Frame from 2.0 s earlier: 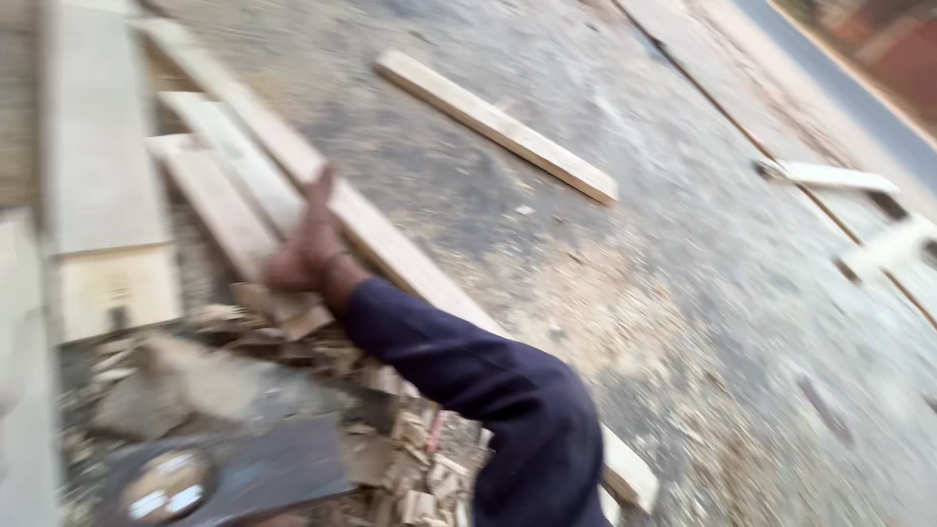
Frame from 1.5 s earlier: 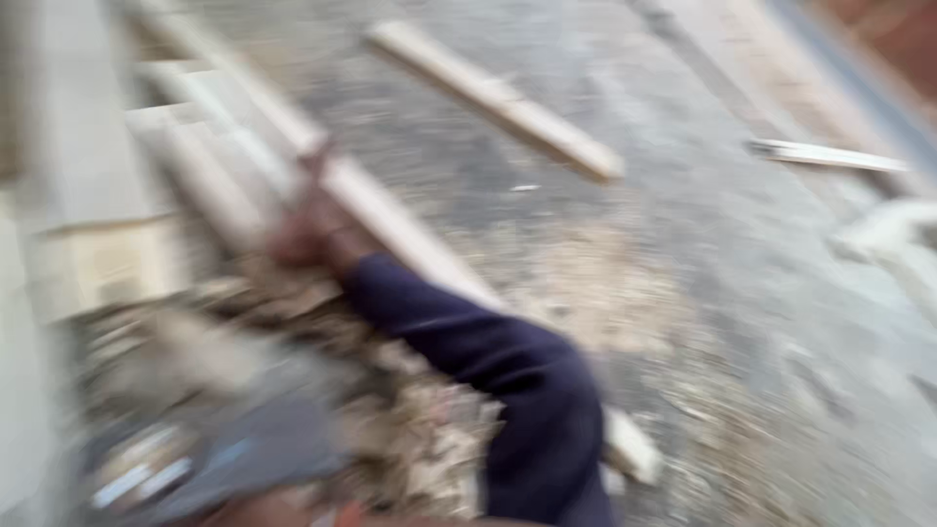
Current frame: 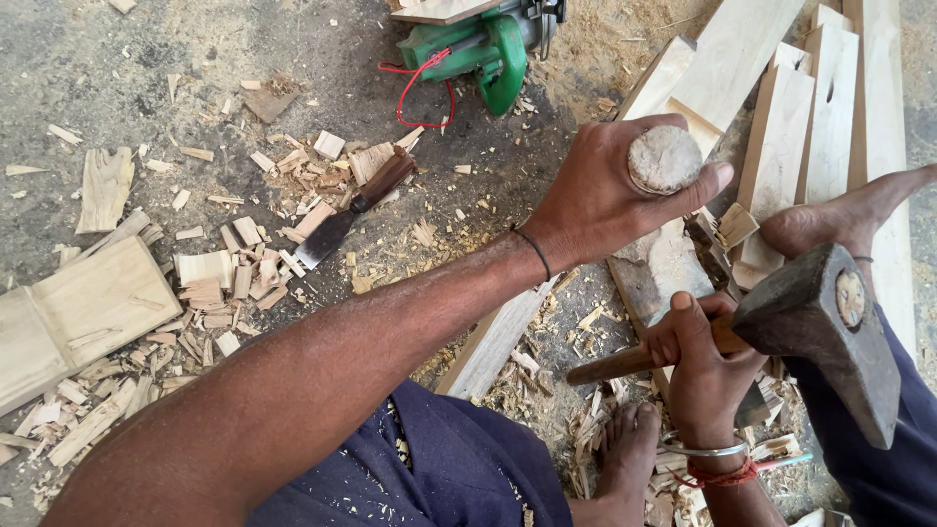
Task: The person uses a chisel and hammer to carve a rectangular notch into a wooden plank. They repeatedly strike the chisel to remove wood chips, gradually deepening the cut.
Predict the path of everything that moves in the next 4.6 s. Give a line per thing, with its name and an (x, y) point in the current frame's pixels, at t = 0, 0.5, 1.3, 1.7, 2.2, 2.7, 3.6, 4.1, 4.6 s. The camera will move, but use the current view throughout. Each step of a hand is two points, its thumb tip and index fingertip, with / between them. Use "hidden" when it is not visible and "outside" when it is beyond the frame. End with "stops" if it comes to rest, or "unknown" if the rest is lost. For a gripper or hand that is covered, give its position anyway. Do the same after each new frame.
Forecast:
adze-style hammer with wooden handle: (783, 325) (787, 324) (784, 322) (787, 321) (784, 321) (819, 292) (869, 305) (872, 267) (788, 196)
chisel with round worn wooden handle: (662, 164) (668, 148) (681, 162) (699, 183) (693, 165) (693, 141) (690, 143) (692, 139) (670, 170)
left hand: (720, 190)/(694, 160) (715, 178)/(700, 157) (723, 193)/(704, 173) (737, 207)/(715, 190) (730, 186)/(713, 164) (731, 171)/(717, 143) (725, 175)/(712, 140) (730, 160)/(710, 136) (706, 209)/(688, 166)
right hand: (680, 295)/(682, 320) (683, 296)/(687, 321) (686, 295)/(690, 322) (685, 295)/(689, 321) (684, 294)/(687, 318) (733, 271)/(720, 296) (758, 231)/(762, 258) (756, 182)/(745, 209) (750, 229)/(753, 272)

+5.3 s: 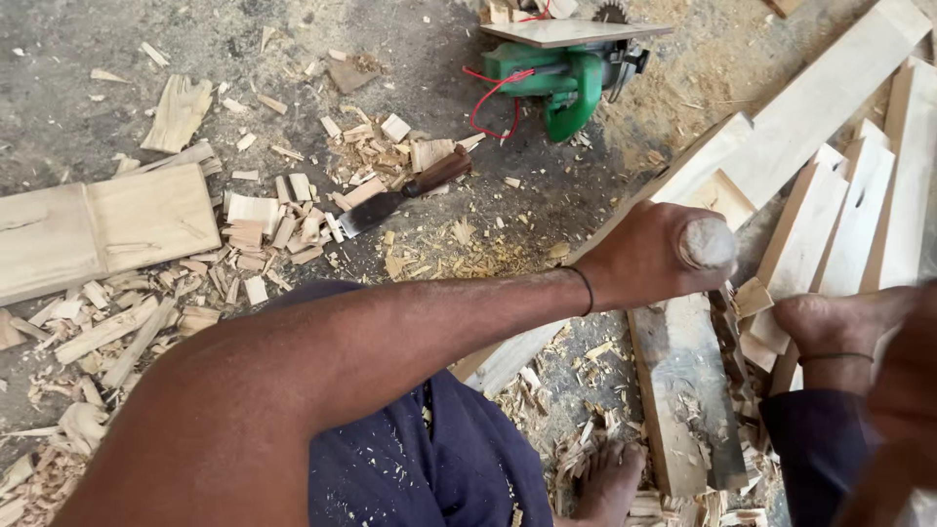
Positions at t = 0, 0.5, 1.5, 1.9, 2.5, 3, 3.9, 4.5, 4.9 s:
adze-style hammer with wooden handle: (886, 483) (781, 262) (806, 419) (813, 421) (799, 406) (786, 419) hidden hidden (786, 225)
chisel with round worn wooden handle: (706, 244) (675, 276) (777, 190) (766, 185) (749, 207) (706, 221) (700, 209) (722, 218) (695, 224)
left hand: (727, 276)/(717, 250) (692, 322)/(678, 296) (785, 225)/(754, 230) (788, 217)/(784, 193) (779, 244)/(765, 219) (754, 255)/(723, 247) (728, 261)/(727, 233) (738, 266)/(734, 229) (723, 264)/(726, 232)
right hand: (795, 314)/(792, 353) (753, 313)/(762, 352) (731, 370)/(728, 392) (759, 378)/(749, 404) (728, 361)/(725, 381) (872, 338)/(802, 340) (830, 296)/(789, 286) (767, 286)/(747, 275) (779, 284)/(761, 264)

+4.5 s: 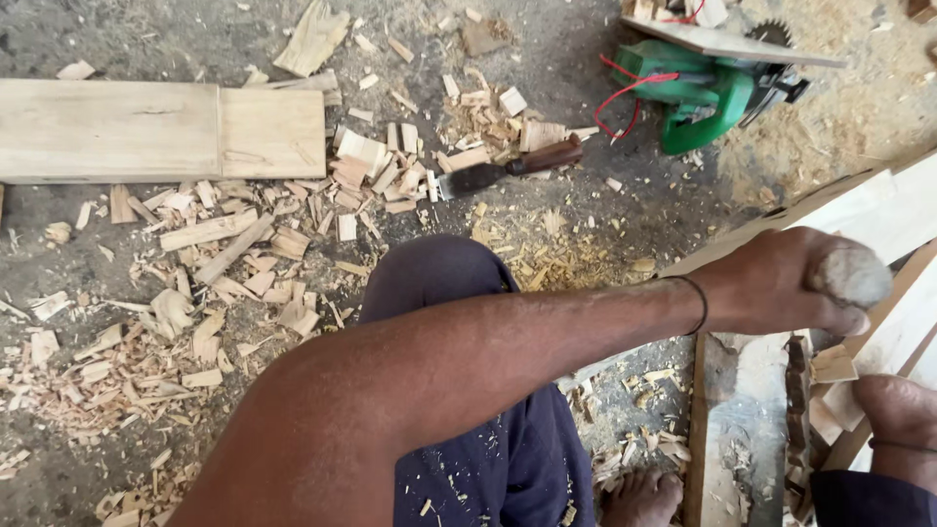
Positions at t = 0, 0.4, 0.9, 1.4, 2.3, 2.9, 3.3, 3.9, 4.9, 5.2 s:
adze-style hammer with wooden handle: hidden (911, 301) (890, 291) (886, 497) (897, 522) outside (882, 526) outside (907, 495) outside
chisel with round worn wooden handle: (849, 277) (816, 275) (818, 280) (901, 238) (869, 209) (893, 219) (578, 254) (859, 232) (804, 290) (807, 294)
left hand: (856, 331)/(857, 291) (838, 325)/(847, 293) (852, 319)/(843, 270) (884, 280)/(863, 267) (894, 239)/(858, 243) (907, 262)/(852, 258) (674, 314)/(680, 246) (876, 295)/(847, 266) (832, 336)/(821, 296) (828, 335)/(822, 301)
right hand: (880, 359)/(855, 343) (886, 361)/(866, 335) (880, 346)/(867, 349) (833, 430)/(814, 457) (817, 439)/(799, 475) (810, 446)/(794, 475) (813, 435)/(796, 468) (837, 466)/(801, 506) (851, 428)/(830, 454) (878, 419)/(873, 464)

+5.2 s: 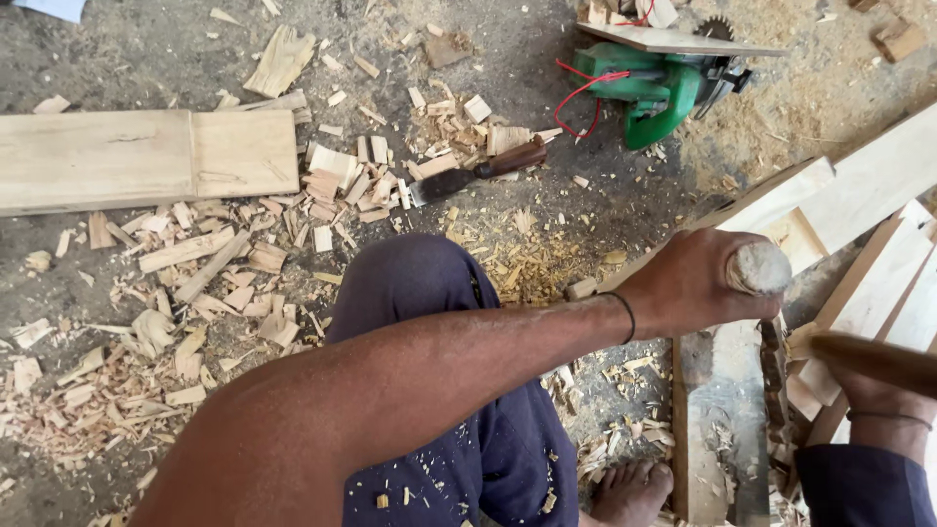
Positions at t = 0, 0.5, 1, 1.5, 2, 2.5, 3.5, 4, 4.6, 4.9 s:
adze-style hammer with wooden handle: (886, 363) (856, 460) (826, 492) (865, 504) (833, 503) (801, 503) (815, 483) (828, 469) (824, 290) (848, 334)
chisel with round worn wooden handle: (757, 269) (786, 225) (788, 277) (787, 301) (774, 303) (771, 282) (800, 259) (767, 273) (737, 281) (753, 283)
left hand: (778, 307)/(772, 276) (822, 278)/(782, 261) (793, 324)/(788, 296) (786, 350)/(799, 319) (769, 350)/(776, 316) (788, 310)/(778, 285) (810, 310)/(819, 268) (778, 320)/(785, 279) (757, 322)/(752, 292) (769, 326)/(770, 277)
right hand: (831, 384)/(831, 428) (782, 411)/(778, 433) (759, 429)/(744, 463) (855, 403)/(855, 443) (856, 412)/(848, 435) (859, 414)/(833, 420) (791, 427)/(774, 455) (765, 398)/(747, 439) (811, 359)/(819, 405) (830, 376)/(826, 421)

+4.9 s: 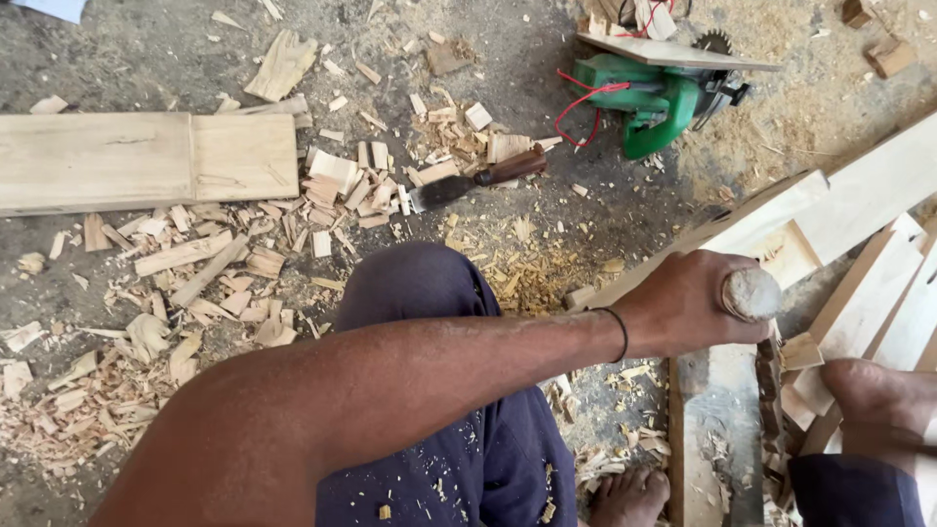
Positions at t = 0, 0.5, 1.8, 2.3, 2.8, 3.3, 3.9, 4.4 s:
adze-style hammer with wooden handle: (840, 346) (894, 449) (858, 488) (877, 363) (810, 337) (823, 519) (826, 511) outside
chisel with round worn wooden handle: (748, 294) (773, 238) (773, 357) (760, 334) (736, 326) (754, 324) (790, 309) (642, 371)
left hand: (764, 338)/(765, 289) (798, 288)/(777, 262) (752, 400)/(781, 371) (743, 374)/(768, 341) (740, 370)/(760, 334) (762, 369)/(769, 315) (793, 369)/(785, 317) (667, 391)/(676, 349)
right hand: (822, 388)/(818, 432) (825, 413)/(823, 391) (796, 414)/(781, 448) (815, 406)/(814, 445) (807, 407)/(813, 445) (770, 440)/(745, 465) (777, 447)/(754, 485) (793, 479)/(770, 505)

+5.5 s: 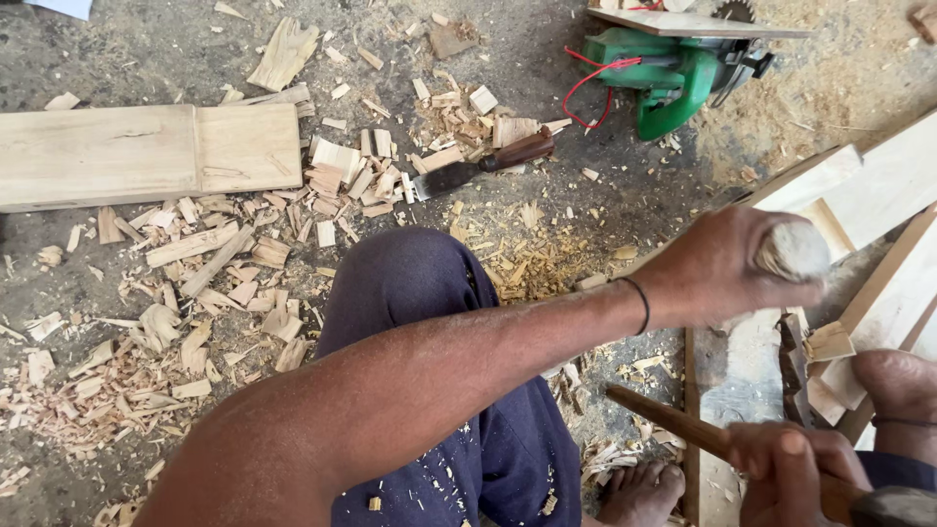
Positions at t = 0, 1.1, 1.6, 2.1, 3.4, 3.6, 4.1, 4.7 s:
adze-style hammer with wooden handle: (842, 498) outside (878, 488) (890, 421) (861, 505) (863, 510) (883, 482) hidden
chisel with round worn wooden handle: (791, 252) (772, 279) (755, 288) (785, 233) (804, 269) (785, 271) (821, 326) (799, 321)
left hand: (821, 295)/(813, 251) (789, 328)/(787, 281) (781, 329)/(772, 288) (805, 274)/(776, 265) (854, 326)/(820, 292) (815, 324)/(797, 291) (821, 381)/(848, 307) (796, 372)/(811, 318)
right hand: (798, 428)/(777, 461) (839, 374)/(844, 396) (821, 385)/(824, 396) (791, 390)/(777, 425) (792, 431)/(768, 467) (794, 430)/(775, 472) (799, 394)/(771, 430) (883, 397)/(861, 440)

